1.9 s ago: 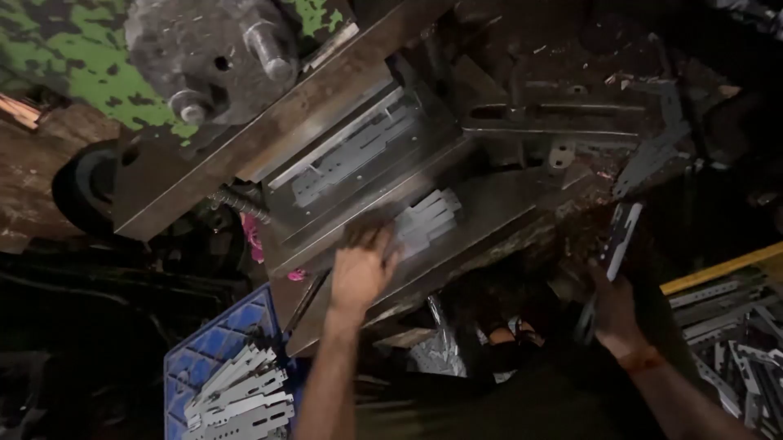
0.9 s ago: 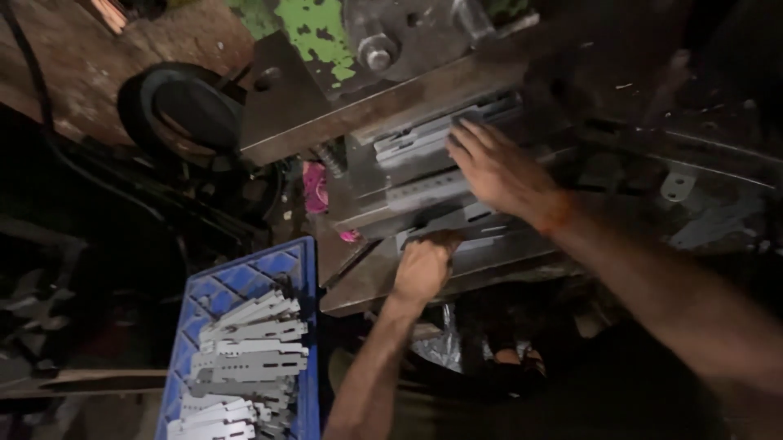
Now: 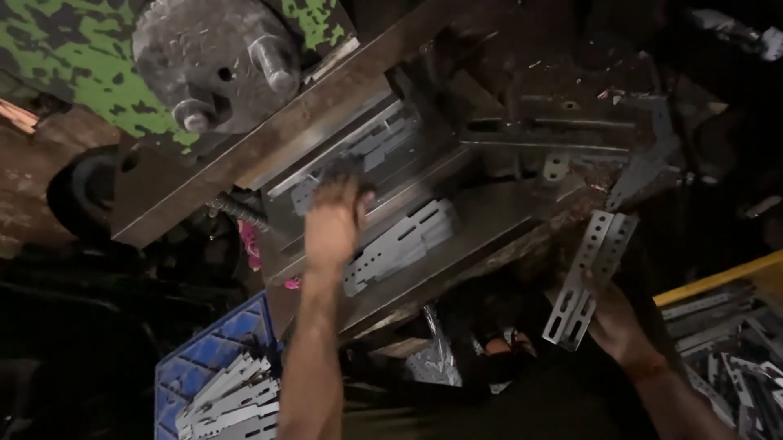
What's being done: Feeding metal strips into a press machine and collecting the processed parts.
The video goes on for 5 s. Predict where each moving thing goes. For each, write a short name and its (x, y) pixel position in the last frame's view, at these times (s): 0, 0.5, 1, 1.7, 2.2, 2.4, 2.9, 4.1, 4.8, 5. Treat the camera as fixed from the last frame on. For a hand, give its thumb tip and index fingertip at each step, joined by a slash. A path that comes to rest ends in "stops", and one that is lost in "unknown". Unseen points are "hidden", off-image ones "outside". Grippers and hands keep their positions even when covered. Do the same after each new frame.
perforated metal strip: (579, 276) (583, 269) (428, 230) hidden hidden hidden hidden hidden hidden hidden
perforated metal strip: (601, 281) (604, 272) (427, 216) hidden hidden hidden hidden hidden hidden hidden
perforated metal strip: (355, 159) (349, 166) (349, 166) (560, 211) (576, 292) (575, 285) (534, 246) hidden hidden hidden
perforated metal strip: hidden (383, 226) (377, 248) (345, 213) (341, 164) (341, 164) hidden (721, 295) hidden hidden
left hand: (368, 197)/(356, 175) (369, 249)/(371, 235) (376, 276)/(388, 251) (339, 245)/(337, 215) (377, 217)/(365, 199) (391, 248)/(380, 237) (388, 252)/(371, 239) (373, 260)/(355, 281) unknown
right hand: (586, 273)/(572, 274) (591, 264)/(581, 261) (449, 218)/(438, 198) (508, 257)/(513, 219) (583, 289)/(561, 285) (564, 290)/(552, 285) (516, 251)/(533, 227) (727, 340)/(748, 328) (589, 292)/(596, 264) (530, 321)/(528, 308)

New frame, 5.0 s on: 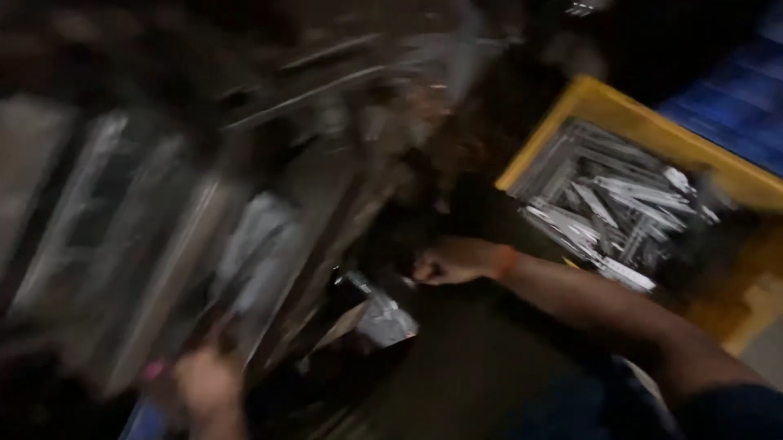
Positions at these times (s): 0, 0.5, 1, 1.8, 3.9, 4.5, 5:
perforated metal strip: (232, 293) (120, 218) (115, 256) (115, 256) (340, 231) (167, 317) (445, 220)
perforated metal strip: hidden hidden hidden (215, 298) (89, 268) (161, 287) (464, 215)
perforated metal strip: hidden hidden hidden hidden hidden (217, 330) (100, 233)
left hand: (234, 339)/(217, 325) (120, 283)/(112, 257) (247, 310)/(210, 304) (218, 348)/(222, 333) (189, 354)/(178, 345) (239, 353)/(235, 332) (115, 282)/(106, 250)
right hand: (422, 282)/(416, 269) (432, 295)/(436, 278) (433, 303)/(430, 292) (309, 273)/(302, 255) (366, 245)/(359, 208) (174, 294)/(150, 285) (448, 209)/(434, 205)

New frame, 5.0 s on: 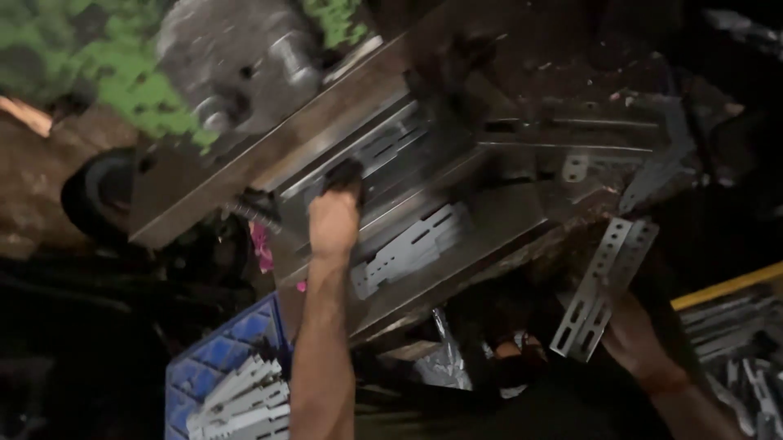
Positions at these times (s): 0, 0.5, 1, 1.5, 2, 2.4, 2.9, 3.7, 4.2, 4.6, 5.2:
perforated metal strip: (591, 287) (577, 278) (507, 248) hidden hidden hidden hidden hidden hidden hidden hidden
perforated metal strip: (614, 291) (602, 280) (509, 236) hidden hidden hidden hidden hidden hidden hidden hidden
perforated metal strip: (367, 159) (354, 180) (354, 180) (347, 210) (622, 286) (579, 296) (566, 276) hidden hidden hidden hidden
perforated metal strip: hidden hidden (399, 242) (389, 262) (363, 158) (358, 173) (364, 190) (375, 216) outside hidden hidden
left hand: (348, 195)/(355, 172) (396, 274)/(386, 250) (376, 281)/(379, 253) (380, 294)/(387, 276) (351, 192)/(356, 172) (391, 259)/(385, 253) (388, 263)/(382, 259) (394, 273)/(388, 273) (382, 277)/(375, 268) unknown
right hand: (606, 276)/(588, 268) (592, 272)/(570, 273) (515, 249)/(518, 222) (382, 221)/(371, 216) (631, 283)/(604, 271) (578, 291)/(553, 288) (538, 287)/(555, 274) (414, 245)/(410, 225) outside outside (546, 350)/(539, 316)

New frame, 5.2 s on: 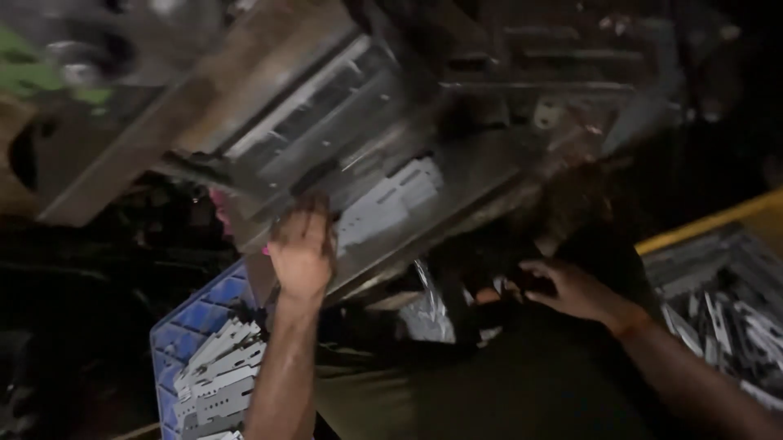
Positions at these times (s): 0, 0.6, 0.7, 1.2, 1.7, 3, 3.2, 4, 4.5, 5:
perforated metal strip: (330, 196) (320, 163) (318, 158) (310, 133) (328, 144) (607, 207) (539, 199) (406, 210) (565, 251) (565, 249)
perforated metal strip: hidden hidden hidden hidden (385, 236) (310, 134) (330, 147) (411, 196) (588, 253) (588, 250)
perforated metal strip: hidden hidden hidden hidden hidden (372, 203) (380, 203) (343, 232) (332, 128) (331, 135)
left hand: (319, 221)/(321, 196) (348, 225)/(333, 213) unknown
right hand: (525, 288)/(519, 256) (525, 300)/(521, 281) (508, 298)/(506, 281) (490, 249)/(485, 229) (331, 191)/(323, 141) (579, 222)/(577, 217) (538, 214)/(551, 197) (430, 216)/(410, 178) (582, 240)/(563, 239) (581, 244)/(564, 238)

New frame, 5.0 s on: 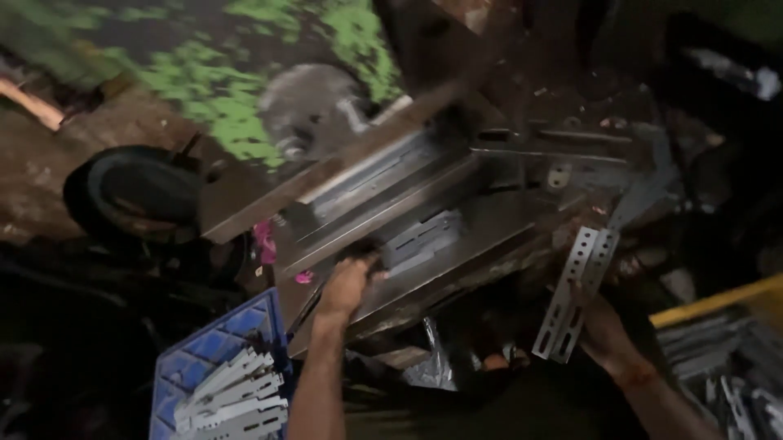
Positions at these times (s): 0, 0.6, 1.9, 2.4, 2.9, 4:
perforated metal strip: (564, 293) (402, 232) hidden hidden hidden hidden
perforated metal strip: (586, 297) (409, 221) hidden hidden hidden hidden
perforated metal strip: (373, 181) (373, 181) (566, 303) (525, 265) (366, 219) hidden
perforated metal strip: hidden (386, 258) (362, 169) (354, 176) (347, 182) hidden
left hand: (380, 276)/(376, 253) (376, 283)/(383, 261) (395, 256)/(387, 246) (391, 266)/(381, 260) (389, 268)/(380, 265) (408, 293)/(390, 288)
right hand: (577, 287)/(563, 282) (431, 224)/(420, 204) (550, 304)/(547, 298) (511, 262)/(528, 239) (398, 221)/(391, 202) (732, 389)/(760, 398)

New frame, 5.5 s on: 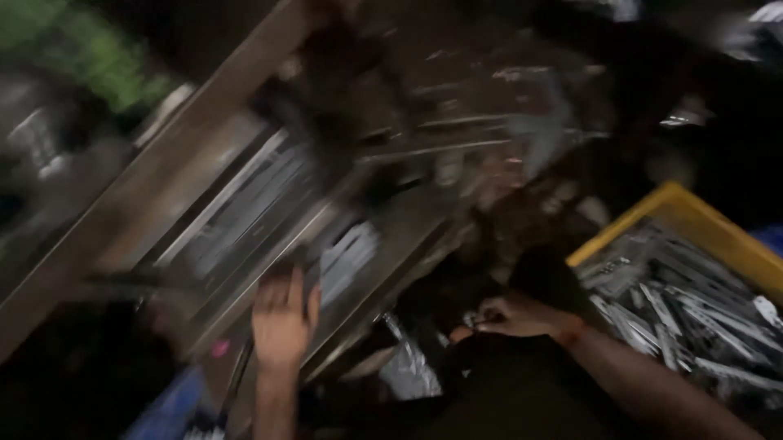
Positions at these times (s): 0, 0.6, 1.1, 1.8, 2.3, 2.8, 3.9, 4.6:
perforated metal strip: (247, 214) (246, 214) (244, 214) (563, 255) (544, 238) (452, 232) (518, 256) (486, 245)
perforated metal strip: hidden hidden (325, 283) (259, 187) (250, 199) hidden (540, 257) (505, 244)
perforated metal strip: hidden hidden hidden hidden hidden (333, 257) (254, 198) (238, 208)
left hand: (313, 282)/(293, 259) (289, 306)/(287, 279) (327, 307)/(329, 283) (255, 223)/(251, 194) (328, 304)/(312, 286) (307, 309)/(310, 297) (250, 239)/(246, 215) (280, 303)/(281, 299)
right hand: (480, 327)/(478, 323) (453, 296)/(453, 285) (264, 263)/(248, 222) (538, 247)/(535, 257) (523, 245)/(515, 259) (446, 238)/(458, 223) (529, 254)/(514, 246) (493, 243)/(485, 241)

